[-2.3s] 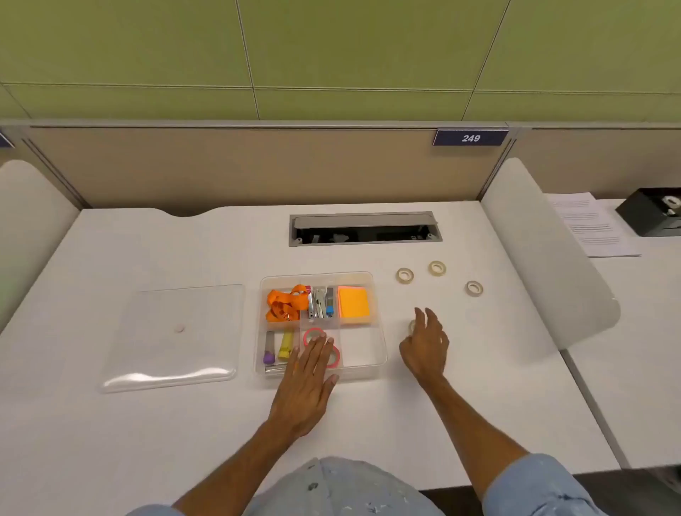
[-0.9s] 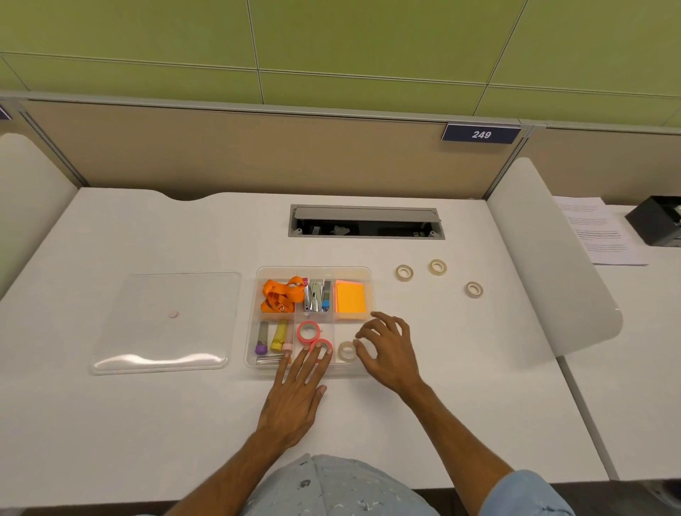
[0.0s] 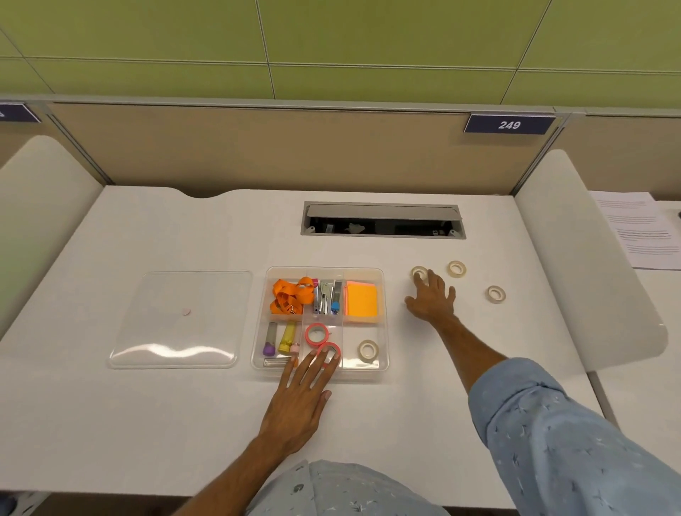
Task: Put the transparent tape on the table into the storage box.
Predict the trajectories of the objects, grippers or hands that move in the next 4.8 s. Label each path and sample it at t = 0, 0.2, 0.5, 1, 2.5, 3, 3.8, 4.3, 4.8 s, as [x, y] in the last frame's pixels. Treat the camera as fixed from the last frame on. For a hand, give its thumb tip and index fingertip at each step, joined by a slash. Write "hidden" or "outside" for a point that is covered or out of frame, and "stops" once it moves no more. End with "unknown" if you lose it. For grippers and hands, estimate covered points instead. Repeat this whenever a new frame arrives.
small transparent tape roll: [418, 273] [417, 277] [413, 306] [390, 317] [351, 358] stops
small transparent tape roll: [455, 268] [455, 268] [455, 268] [455, 268] [456, 268] [446, 285] [430, 331] [376, 339] [369, 355]
right hand: [410, 300]/[419, 277] [412, 309]/[419, 284] [417, 325]/[417, 311] [384, 327]/[388, 316] [435, 294]/[453, 270] [436, 315]/[444, 292] [426, 341]/[433, 324] [368, 345]/[377, 331] [390, 344]/[394, 330]

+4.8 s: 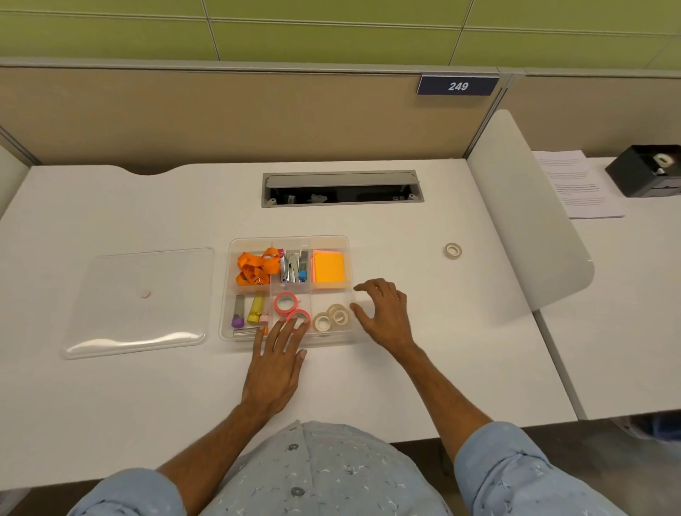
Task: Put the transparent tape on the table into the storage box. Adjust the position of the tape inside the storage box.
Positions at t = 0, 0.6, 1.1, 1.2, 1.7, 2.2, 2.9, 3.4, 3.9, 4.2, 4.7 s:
small transparent tape roll: [452, 250] [454, 249] [429, 263] [422, 271] [391, 302] [331, 312] [338, 313] [337, 303] [321, 297] stops
right hand: [359, 303]/[361, 290] [435, 281]/[452, 257] [428, 292]/[432, 270] [420, 298]/[423, 280] [390, 311]/[392, 303] [325, 322]/[334, 301] [336, 324]/[339, 304] [333, 311]/[335, 292] [312, 303]/[328, 284] [318, 299]/[331, 296] [333, 308]/[329, 291]

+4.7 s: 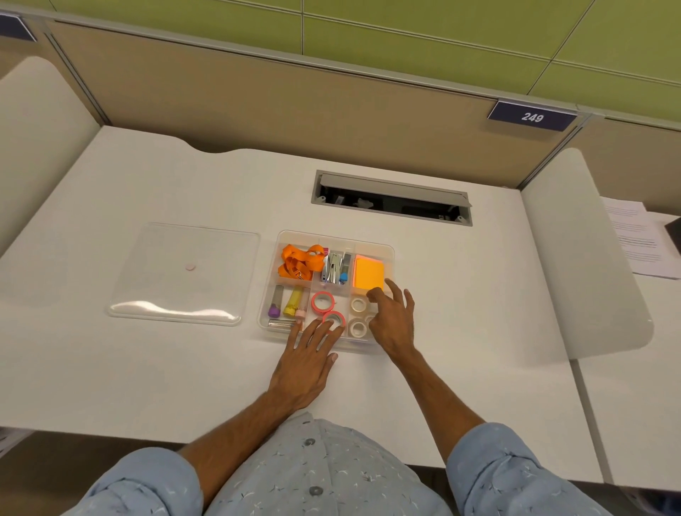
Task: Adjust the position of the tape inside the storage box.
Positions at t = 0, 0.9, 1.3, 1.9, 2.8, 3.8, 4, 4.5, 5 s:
small transparent tape roll: hidden [371, 322] [373, 320] [378, 302] [363, 307] stops
right hand: [369, 316]/[369, 299] [372, 331]/[376, 312] [367, 330]/[374, 308] [376, 312]/[383, 294] [356, 310]/[374, 302] [355, 310]/[373, 305] [355, 309]/[369, 304] [356, 312]/[369, 306] [352, 313]/[365, 308]

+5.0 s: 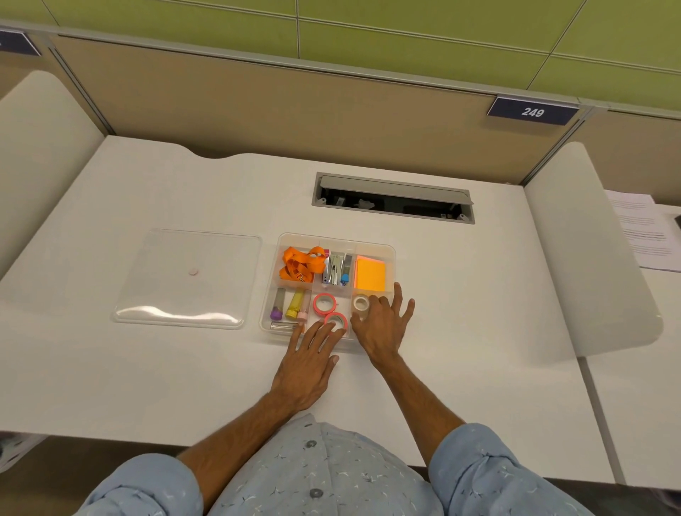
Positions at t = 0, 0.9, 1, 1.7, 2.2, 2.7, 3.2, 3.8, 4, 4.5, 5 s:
small transparent tape roll: hidden [369, 321] [369, 319] [366, 305] [366, 305] [366, 305] [367, 305] [359, 323] stops
left hand: [338, 356]/[337, 335] [338, 355]/[336, 337] [338, 355]/[336, 337] [336, 357]/[337, 334] [336, 358]/[336, 337] [336, 358]/[336, 338] [337, 360]/[336, 338] [338, 358]/[337, 339] [341, 355]/[338, 339] [339, 354]/[336, 337] [322, 351]/[322, 319]
right hand: [354, 314]/[367, 309] [371, 327]/[377, 327] [373, 323]/[378, 324] [385, 316]/[384, 314] [377, 324]/[379, 332] [383, 321]/[381, 318] [362, 309]/[376, 304] [352, 324]/[370, 321] [354, 325]/[368, 322] [356, 326]/[368, 326] [379, 275]/[372, 297]

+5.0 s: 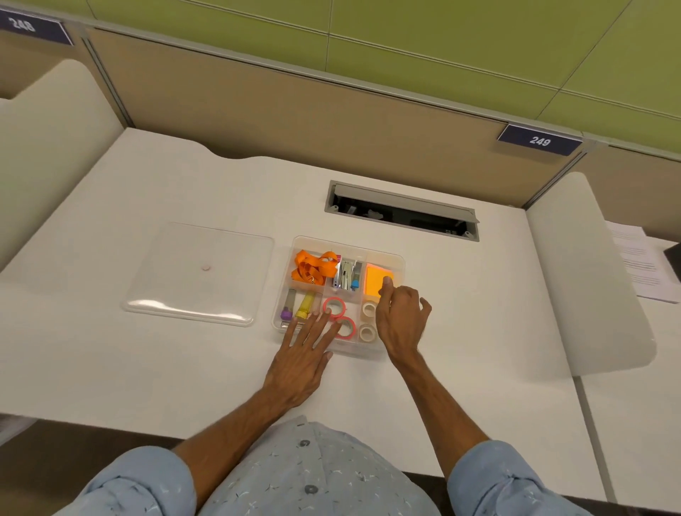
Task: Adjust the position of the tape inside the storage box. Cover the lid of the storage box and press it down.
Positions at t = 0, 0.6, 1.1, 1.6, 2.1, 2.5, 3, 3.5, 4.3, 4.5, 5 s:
clear plastic box lid: [203, 271] [203, 271] [203, 272] [180, 261] [184, 247] [271, 248] [341, 283] [341, 294] stops
left hand: [330, 353]/[333, 322] [215, 330]/[208, 299] [193, 345]/[192, 323] [152, 299]/[175, 272] [159, 223]/[181, 198] [218, 220]/[192, 196] [273, 281]/[276, 269] [276, 293]/[277, 281] [311, 291]/[302, 268] [314, 297]/[302, 273] [310, 301]/[300, 273]
right hand: [394, 281]/[383, 303] [246, 313]/[240, 302] [246, 333]/[241, 322] [213, 293]/[216, 286] [258, 251]/[251, 253] [342, 251]/[339, 246] [405, 293]/[405, 289] [407, 305]/[407, 300] [375, 305]/[384, 286] [372, 307]/[388, 285] [368, 307]/[394, 285]

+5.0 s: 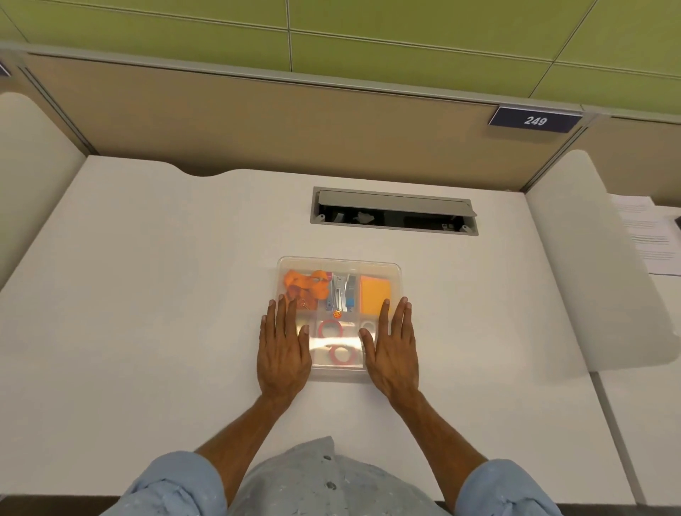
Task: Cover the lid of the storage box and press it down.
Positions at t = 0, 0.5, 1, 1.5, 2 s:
left hand: [303, 330]/[289, 302] [307, 321]/[292, 296] [304, 284]/[292, 262] [303, 288]/[292, 261] [315, 293]/[309, 264]
right hand: [366, 330]/[391, 302] [370, 318]/[387, 291] [368, 285]/[380, 263] [364, 286]/[380, 262] [369, 289]/[380, 268]

